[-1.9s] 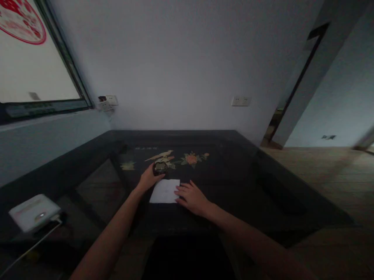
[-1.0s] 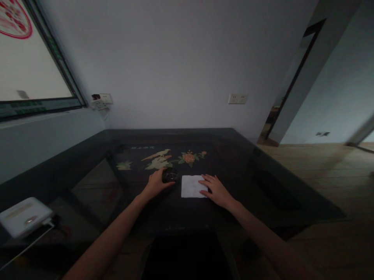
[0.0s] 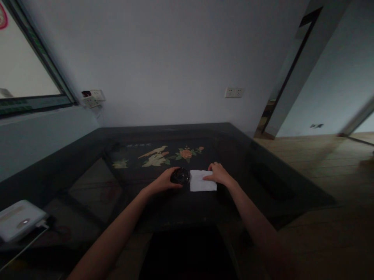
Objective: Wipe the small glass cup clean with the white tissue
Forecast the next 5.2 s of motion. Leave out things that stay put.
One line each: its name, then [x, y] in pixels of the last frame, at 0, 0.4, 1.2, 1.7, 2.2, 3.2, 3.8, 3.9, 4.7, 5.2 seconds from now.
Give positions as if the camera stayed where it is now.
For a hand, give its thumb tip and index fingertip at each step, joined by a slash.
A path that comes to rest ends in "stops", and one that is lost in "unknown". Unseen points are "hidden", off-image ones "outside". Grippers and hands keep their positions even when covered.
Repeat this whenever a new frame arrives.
small glass cup: [181, 177] [179, 178] [179, 173] [181, 164] [178, 162] [182, 162] stops
white tissue: [203, 180] [202, 175] [200, 164] [195, 154] [189, 162] [189, 167] [184, 171] [184, 172] [183, 170] [185, 169]
left hand: [181, 188]/[180, 168] [179, 188]/[179, 169] [183, 184]/[179, 165] [186, 171]/[177, 155] [171, 158]/[177, 155] [177, 165]/[177, 157] [177, 164]/[178, 157] [178, 165]/[179, 158] [175, 163]/[176, 156] [176, 163]/[177, 155]
right hand: [204, 179]/[208, 173] [203, 170]/[205, 168] [201, 164]/[198, 166] [195, 158]/[191, 157] [196, 170]/[185, 158] [182, 174]/[178, 168] [179, 181]/[180, 172] [178, 183]/[181, 175] [179, 181]/[179, 174] [177, 177]/[178, 175]

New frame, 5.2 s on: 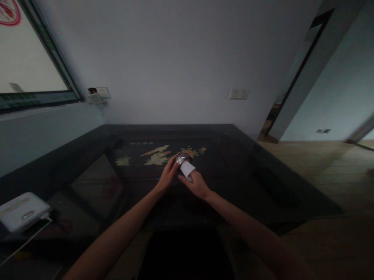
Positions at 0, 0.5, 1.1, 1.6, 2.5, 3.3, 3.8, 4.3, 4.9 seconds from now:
right hand: [179, 177]/[180, 174] [183, 178]/[179, 171] [185, 177]/[181, 173] [188, 173]/[185, 175] [186, 174]/[183, 171] [176, 183]/[178, 171] [183, 184]/[184, 177] [174, 175]/[178, 169] [185, 177]/[183, 177]

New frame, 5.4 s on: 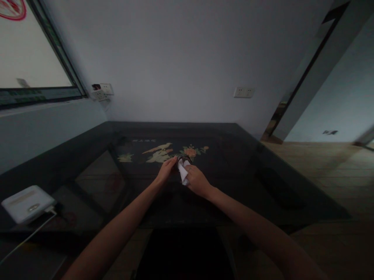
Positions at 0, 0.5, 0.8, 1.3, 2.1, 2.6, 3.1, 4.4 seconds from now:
white tissue: [183, 172] [187, 171] [195, 165] [191, 169] [188, 167] [191, 161] [186, 164] [186, 166]
right hand: [182, 180]/[179, 171] [187, 173]/[186, 174] [189, 169]/[191, 168] [190, 173]/[189, 171] [180, 178]/[184, 174] [184, 162]/[181, 158] [185, 171]/[182, 167] [185, 173]/[182, 169]

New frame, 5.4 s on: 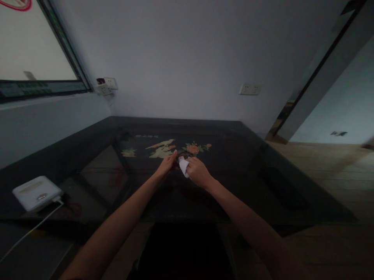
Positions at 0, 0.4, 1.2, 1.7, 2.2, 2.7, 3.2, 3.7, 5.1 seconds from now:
white tissue: [183, 166] [187, 161] [187, 161] [190, 161] [184, 162] [188, 160] [184, 163] [185, 159] [186, 160]
right hand: [183, 169]/[184, 168] [187, 165]/[185, 163] [184, 171]/[184, 163] [190, 168]/[185, 161] [180, 171]/[181, 165] [180, 174]/[183, 160] [179, 172]/[180, 167] [183, 167]/[184, 159] [183, 167]/[182, 164]

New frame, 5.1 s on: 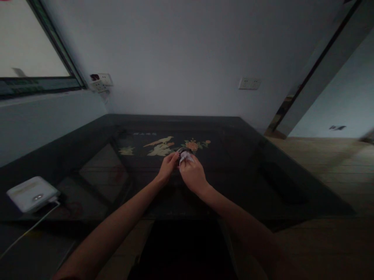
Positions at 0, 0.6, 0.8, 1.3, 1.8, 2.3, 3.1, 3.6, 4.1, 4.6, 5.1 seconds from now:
right hand: [182, 165]/[182, 161] [175, 167]/[176, 162] [175, 168]/[177, 159] [172, 169]/[178, 157] [170, 169]/[182, 154] [173, 172]/[178, 159] [175, 168]/[182, 153] [179, 164]/[182, 164] [177, 166]/[181, 155] [179, 165]/[181, 154] [178, 166]/[178, 161]

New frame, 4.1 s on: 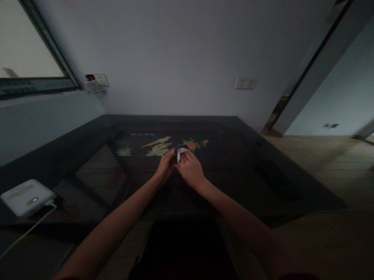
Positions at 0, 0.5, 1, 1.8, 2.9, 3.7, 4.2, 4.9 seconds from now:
small glass cup: [182, 153] [182, 155] [180, 156] [178, 153] [179, 149] [175, 148] [177, 150] [182, 151]
white tissue: [182, 153] [182, 153] [179, 156] [178, 156] [185, 155] [192, 153] [201, 147] [192, 149]
left hand: [175, 150]/[179, 153] [177, 150]/[179, 155] [175, 150]/[177, 153] [173, 148]/[176, 152] [177, 154]/[177, 147] [169, 148]/[174, 146] [169, 147]/[179, 147] [172, 149]/[180, 148]
right hand: [175, 165]/[178, 154] [177, 164]/[179, 153] [176, 165]/[176, 160] [177, 163]/[177, 160] [174, 165]/[174, 159] [194, 149]/[192, 147] [200, 149]/[202, 142] [190, 154]/[194, 140]

